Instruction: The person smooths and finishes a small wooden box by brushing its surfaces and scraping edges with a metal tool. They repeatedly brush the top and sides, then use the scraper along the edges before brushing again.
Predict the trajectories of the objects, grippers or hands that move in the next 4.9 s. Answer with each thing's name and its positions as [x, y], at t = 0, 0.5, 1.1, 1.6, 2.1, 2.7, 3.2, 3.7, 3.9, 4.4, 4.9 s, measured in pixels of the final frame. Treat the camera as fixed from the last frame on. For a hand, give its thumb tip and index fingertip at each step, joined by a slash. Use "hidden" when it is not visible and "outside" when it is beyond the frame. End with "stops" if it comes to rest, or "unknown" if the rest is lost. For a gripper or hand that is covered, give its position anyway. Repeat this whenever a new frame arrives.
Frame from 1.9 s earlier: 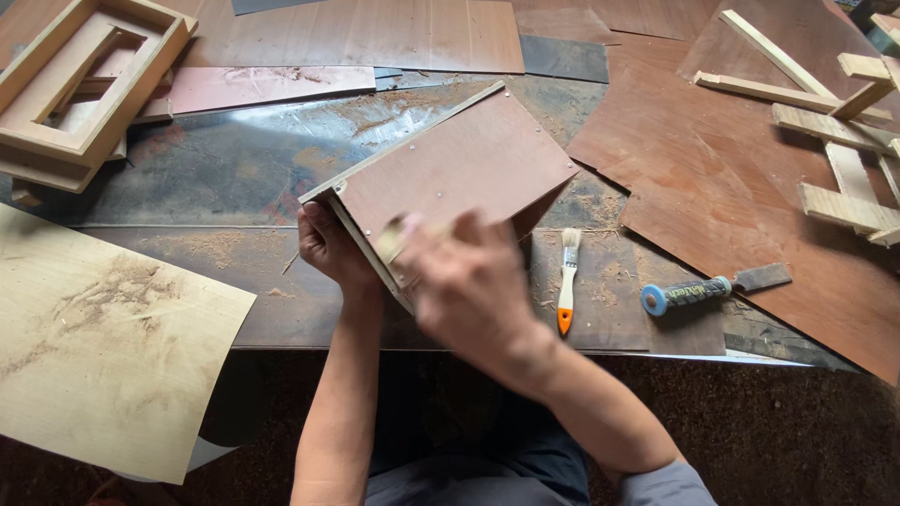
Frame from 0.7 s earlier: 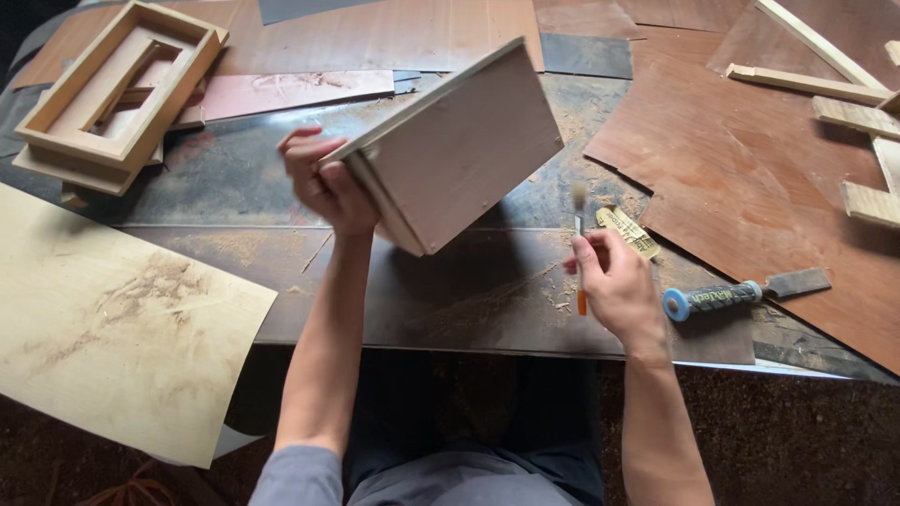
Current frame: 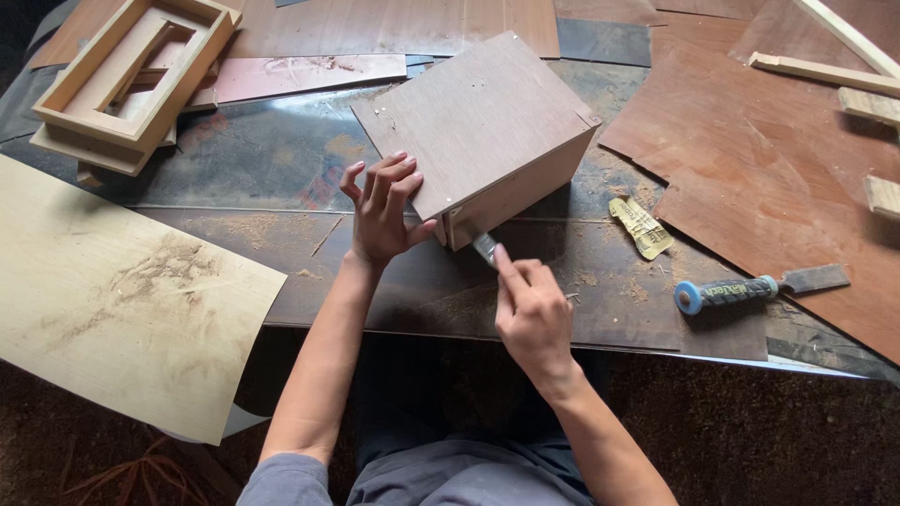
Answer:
paintbrush with orange-tipped handle: [495, 260] [501, 265] [529, 252] [548, 228] [573, 207] [591, 200] [615, 206] [612, 211] [592, 227] [578, 231] [562, 235]
left hand: [437, 220]/[417, 178] [431, 215]/[413, 178] [425, 220]/[411, 184] [425, 220]/[409, 186] [422, 227]/[407, 187] [407, 220]/[400, 184] [403, 219]/[398, 184] [400, 222]/[398, 184] stops
right hand: [499, 279]/[493, 248] [513, 277]/[501, 258] [534, 263]/[521, 249] [554, 246]/[543, 232] [576, 228]/[581, 207] [590, 229]/[591, 209] [612, 226]/[618, 204] [611, 229]/[615, 209] [586, 245]/[588, 228] [580, 246]/[581, 233] [564, 259]/[557, 250]

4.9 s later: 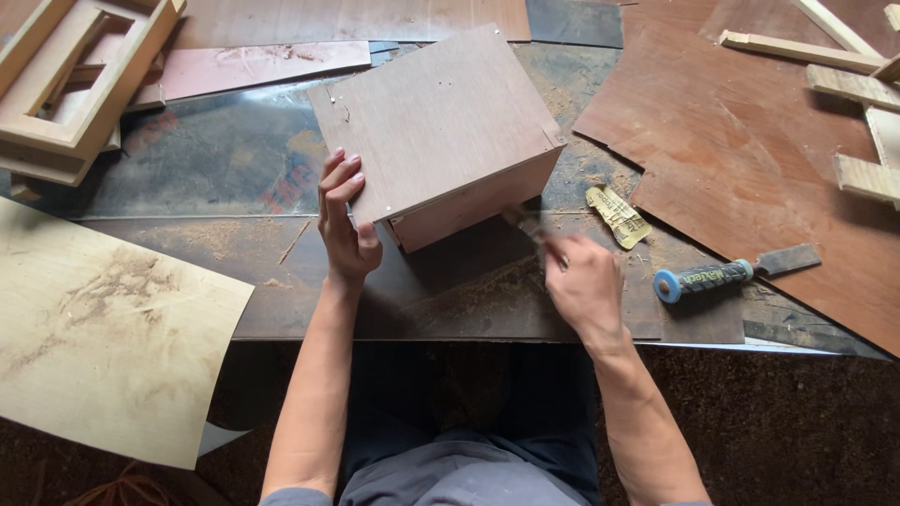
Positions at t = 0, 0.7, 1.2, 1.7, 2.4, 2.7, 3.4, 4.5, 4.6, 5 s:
small wooden box: [440, 135] [444, 140] [442, 139] [450, 43] hidden hidden hidden hidden hidden hidden
paintbrush with orange-tipped handle: [543, 239] [561, 220] [547, 230] [563, 154] [879, 96] outside stops
metal file with blue and black handle: [738, 271] [738, 271] [738, 271] [738, 271] [738, 271] outside [845, 244] outside outside outside
left hand: [366, 222]/[362, 182] [366, 224]/[363, 187] [369, 229]/[364, 189] [367, 235]/[361, 191] [731, 143]/[738, 72] outside/[888, 209] [799, 300]/[740, 291] outside/[295, 12] outside outside
right hand: [546, 249]/[538, 240] [563, 239]/[564, 222] [553, 248]/[555, 228] [575, 255]/[569, 216] [740, 271]/[740, 284] [784, 280]/[761, 279] [784, 224]/[771, 297] outside outside outside

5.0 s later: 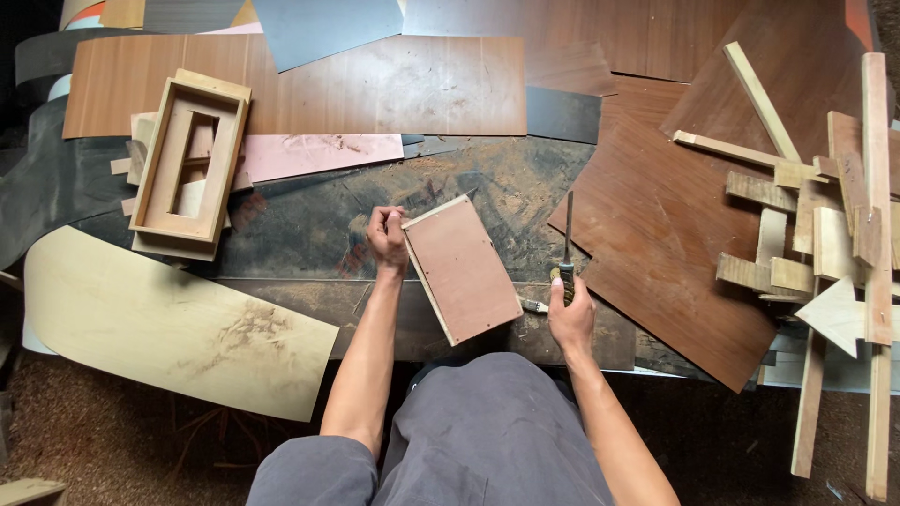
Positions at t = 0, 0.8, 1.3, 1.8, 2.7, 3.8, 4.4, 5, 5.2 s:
small wooden box: [461, 268] [469, 254] [454, 241] [453, 250] [451, 251] [442, 251] [447, 249] [440, 252] [439, 252]
metal file with blue and black handle: [567, 260] [540, 270] [540, 286] [531, 296] [542, 296] [526, 283] [528, 280] [524, 271] [528, 284]
left hand: [391, 211]/[399, 218] [457, 208]/[460, 196] [464, 201]/[457, 212] [466, 211]/[459, 197] stops
right hand: [555, 279]/[561, 276] [545, 305]/[553, 272] [550, 327]/[544, 291] [529, 318]/[536, 289] [549, 308]/[560, 319] [535, 298]/[545, 306] [533, 288]/[542, 299] [529, 279]/[539, 291] [532, 292]/[543, 306]

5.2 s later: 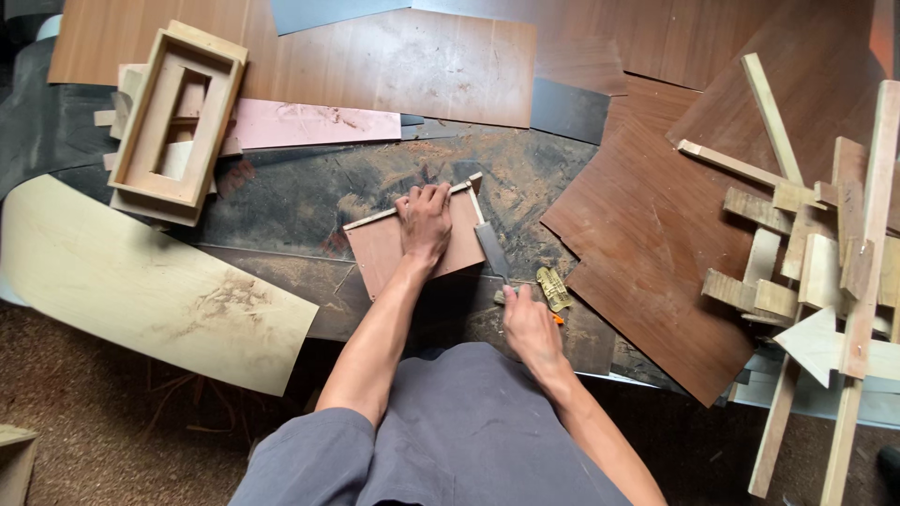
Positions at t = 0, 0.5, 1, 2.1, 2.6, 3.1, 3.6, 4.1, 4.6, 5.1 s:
small wooden box: [416, 239] [419, 236] [418, 237] [418, 231] [417, 230] [436, 238] [442, 239] [406, 248] [464, 215] [473, 197]
metal file with blue and black handle: [505, 280] [493, 250] [497, 272] [496, 247] [500, 269] [535, 302] [532, 305] [515, 307] [488, 288] [502, 297]
left hand: [446, 195]/[448, 186] [447, 198]/[449, 188] [448, 196]/[451, 186] [450, 196]/[452, 186] [449, 193]/[451, 184] [354, 204]/[340, 190] [374, 218]/[364, 219] [339, 254]/[346, 259] [450, 266]/[440, 253] [445, 180]/[429, 143]
right hand: [508, 289]/[518, 304] [496, 262]/[505, 277] [499, 275]/[507, 290] [493, 262]/[503, 267] [503, 275]/[511, 289] [526, 323]/[535, 323] [521, 311]/[530, 306] [505, 313]/[517, 301] [488, 309]/[501, 293] [506, 323]/[503, 291]

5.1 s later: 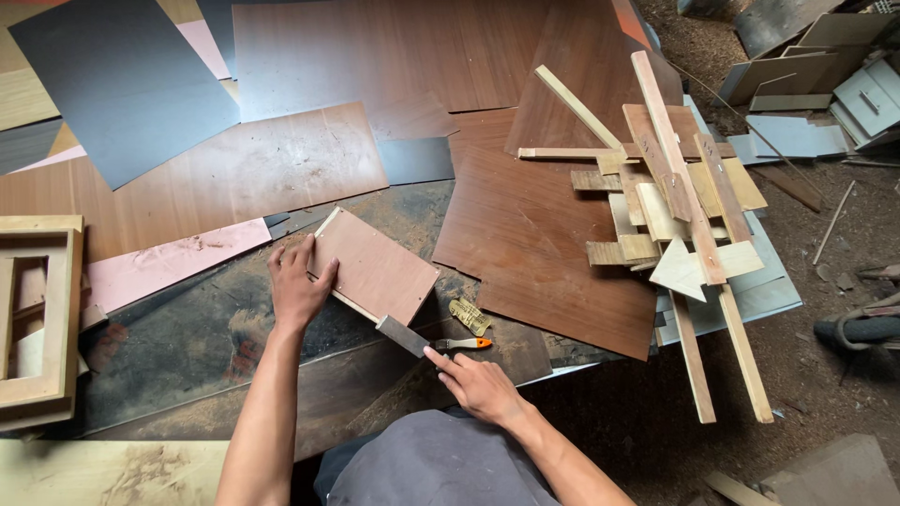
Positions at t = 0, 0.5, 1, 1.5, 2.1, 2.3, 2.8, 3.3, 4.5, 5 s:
metal file with blue and black handle: [429, 353] [434, 361] [420, 357] [421, 353] [422, 354] [414, 352] [410, 349] [406, 344] [377, 327] [377, 328]
left hand: [336, 266]/[310, 238] [340, 265]/[307, 242] [343, 263]/[313, 239] [349, 265]/[317, 241] [351, 263]/[319, 238] [353, 263]/[320, 239] [356, 264]/[323, 243] [356, 267]/[325, 247] stops
right hand: [442, 377]/[427, 346] [446, 382]/[429, 354] [434, 384]/[419, 353] [438, 379]/[423, 349] [430, 376]/[415, 345] [428, 375]/[411, 345] [426, 373]/[410, 343] [420, 369]/[403, 339] [390, 348]/[375, 320] [389, 347]/[374, 320]

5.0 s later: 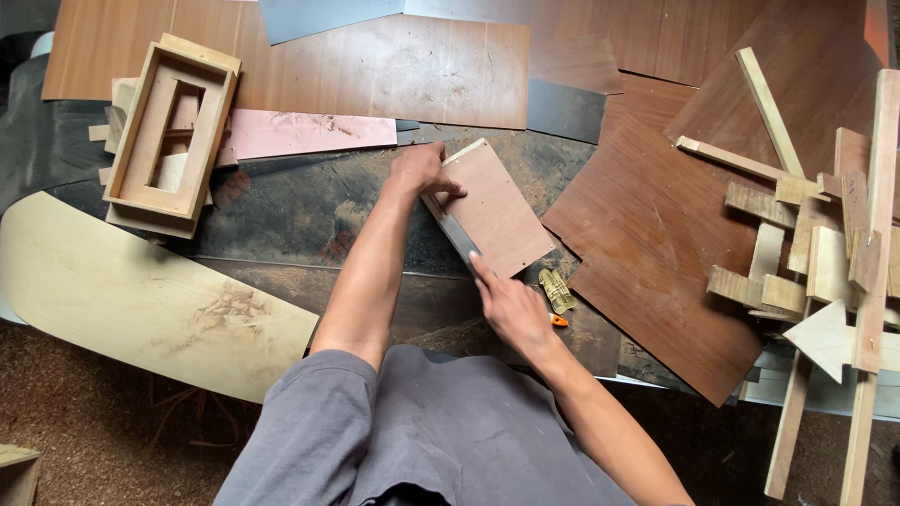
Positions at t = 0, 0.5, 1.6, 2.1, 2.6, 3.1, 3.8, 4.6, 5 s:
small wooden box: [485, 212] [487, 210] [486, 215] [486, 213] [490, 210] [489, 215] [483, 221] [488, 226] [477, 229]
metal file with blue and black handle: [474, 259] [468, 243] [501, 290] [471, 259] [465, 246] [482, 270] [457, 237] [466, 269] [492, 318]
left hand: [463, 196]/[438, 163] [458, 200]/[435, 170] [460, 198]/[436, 163] [462, 197]/[436, 163] [464, 197]/[438, 165] [466, 201]/[439, 167] [461, 207]/[441, 171] [465, 212]/[437, 172] [497, 239]/[502, 195]
right hand: [479, 281]/[472, 250] [470, 264]/[463, 232] [504, 315]/[496, 281] [478, 284]/[472, 252] [468, 264]/[462, 233] [487, 292]/[481, 261] [463, 259]/[455, 229] [474, 296]/[468, 264] [493, 341]/[494, 308]

